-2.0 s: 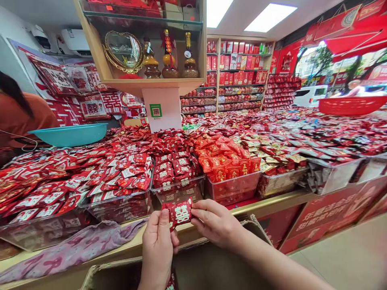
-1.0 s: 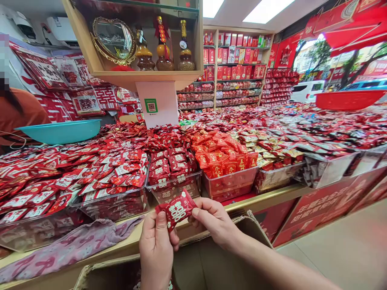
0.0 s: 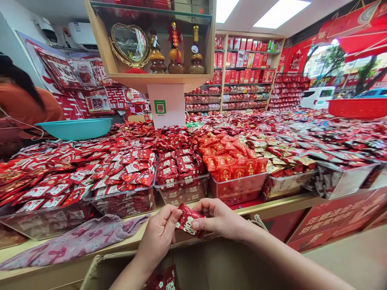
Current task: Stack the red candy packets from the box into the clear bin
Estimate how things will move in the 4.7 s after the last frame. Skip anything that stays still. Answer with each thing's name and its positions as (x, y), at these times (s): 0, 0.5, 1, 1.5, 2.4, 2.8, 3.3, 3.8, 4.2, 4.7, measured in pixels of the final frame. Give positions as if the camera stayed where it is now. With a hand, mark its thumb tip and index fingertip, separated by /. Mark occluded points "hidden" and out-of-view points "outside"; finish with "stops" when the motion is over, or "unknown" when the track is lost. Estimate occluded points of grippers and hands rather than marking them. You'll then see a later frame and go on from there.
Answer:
red candy packet with white print: (189, 221) (169, 165) (150, 199) (151, 217) (182, 144) (181, 144) (180, 145) hidden hidden hidden
left hand: (183, 214)/(183, 222) (152, 205)/(156, 204) (139, 212)/(146, 202) (140, 209)/(151, 207) (149, 212)/(158, 214) (153, 214)/(161, 217) (155, 214)/(162, 217) (156, 214)/(162, 218) stops
right hand: (194, 228)/(193, 219) (174, 164)/(177, 165) (153, 189)/(158, 184) (156, 199)/(163, 207) (186, 141)/(187, 143) (171, 155)/(173, 156) (183, 141)/(184, 141) (200, 139)/(201, 139) (199, 146)/(199, 143) (198, 152)/(198, 148)

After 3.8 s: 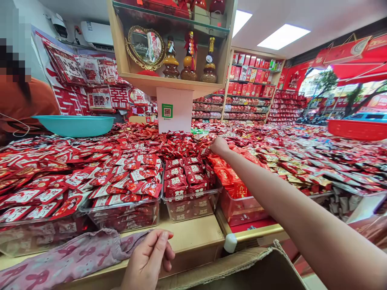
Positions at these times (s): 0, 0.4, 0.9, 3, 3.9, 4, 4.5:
red candy packet with white print: hidden hidden hidden hidden (203, 222) (203, 221) (201, 231)
left hand: (169, 234)/(173, 238) (170, 235)/(174, 240) (172, 236)/(175, 241) (175, 242)/(177, 243) (195, 211)/(202, 213) (194, 210)/(203, 211) (206, 234)/(195, 211)
right hand: (211, 147)/(212, 147) (210, 155)/(210, 151) (208, 161)/(208, 156) unknown

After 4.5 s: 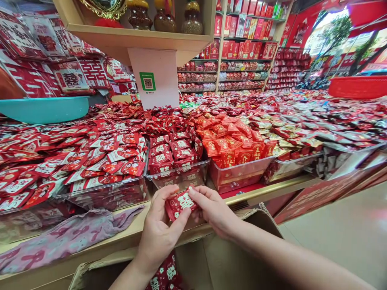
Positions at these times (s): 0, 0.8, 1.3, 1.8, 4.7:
red candy packet with white print: (181, 205) (184, 200) (189, 199) (191, 189) (199, 157)
left hand: (186, 207)/(176, 187) (176, 196)/(175, 186) (191, 206)/(179, 183) (188, 205)/(177, 185) (161, 216)/(168, 209)
right hand: (194, 188)/(191, 195) (197, 185)/(198, 196) (198, 182)/(198, 192) (200, 175)/(199, 180) (181, 215)/(188, 225)

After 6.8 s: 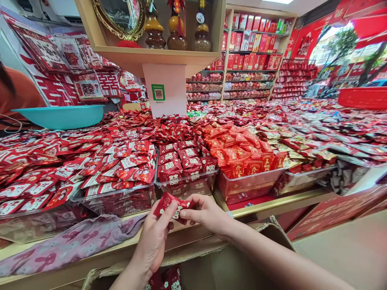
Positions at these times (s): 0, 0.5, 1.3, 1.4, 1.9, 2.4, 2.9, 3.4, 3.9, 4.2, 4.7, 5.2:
red candy packet with white print: (172, 208) (180, 214) (173, 202) (178, 161) (187, 155) (186, 154) (170, 195) (178, 208) (178, 213) (181, 213) (180, 213) (176, 212)
left hand: (175, 203)/(176, 198) (174, 204)/(180, 202) (149, 206)/(161, 200) (153, 207)/(163, 203) (163, 208)/(171, 209) (166, 209)/(174, 209) (154, 211)/(163, 193) (179, 212)/(172, 199) (177, 208)/(178, 203) (181, 213)/(181, 205) (178, 212)/(180, 204) (171, 208)/(175, 199)
right hand: (181, 214)/(184, 211) (183, 204)/(185, 210) (177, 185)/(179, 193) (181, 152)/(183, 155) (191, 152)/(192, 153) (192, 156)/(192, 156) (174, 183)/(172, 181) (183, 207)/(187, 203) (183, 227)/(186, 207) (181, 231)/(188, 210) (183, 230)/(188, 210) (181, 198)/(186, 206)

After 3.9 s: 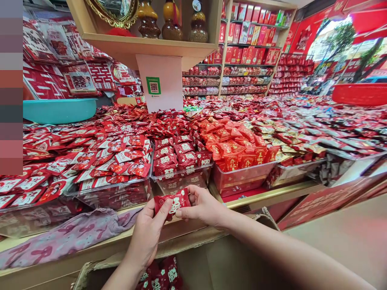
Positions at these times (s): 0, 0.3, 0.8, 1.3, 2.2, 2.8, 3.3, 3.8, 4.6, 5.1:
red candy packet with white print: (172, 205) (176, 206) (174, 205) (170, 204) (181, 150) (181, 139) (180, 143) (176, 139) hidden hidden
left hand: (171, 201)/(173, 196) (175, 205)/(175, 198) (172, 204)/(174, 196) (165, 201)/(169, 192) (163, 199)/(170, 206) (165, 199)/(171, 206) (166, 200)/(173, 209) (167, 200)/(173, 208) (167, 200)/(172, 206) (165, 203)/(177, 210)
right hand: (176, 218)/(181, 200) (175, 221)/(182, 202) (177, 221)/(182, 202) (174, 191)/(180, 198) (190, 152)/(190, 149) (189, 135)/(187, 135) (192, 141)/(191, 141) unknown

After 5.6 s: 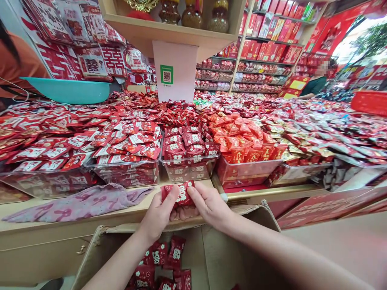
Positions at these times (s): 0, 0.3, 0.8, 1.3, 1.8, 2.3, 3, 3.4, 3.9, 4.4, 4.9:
red candy packet with white print: (179, 193) (182, 193) (183, 196) (178, 190) (183, 192) (181, 188) (181, 192) (182, 193) (184, 196) (181, 193) (178, 162)
left hand: (181, 189)/(189, 202) (179, 187)/(189, 196) (176, 185)/(188, 198) (181, 188)/(180, 182) (185, 189)/(176, 176) (175, 177)/(178, 187) (174, 183)/(176, 188) (173, 185)/(174, 192) (174, 186)/(177, 190) (172, 180)/(174, 191) (161, 176)/(170, 189)
right hand: (191, 189)/(190, 201) (193, 184)/(193, 199) (193, 180)/(197, 194) (192, 182)/(192, 194) (192, 182)/(196, 186) (191, 177)/(192, 187) (188, 188)/(186, 189) (193, 182)/(185, 185) (194, 180)/(193, 189) (182, 213)/(183, 185) (186, 170)/(187, 161)

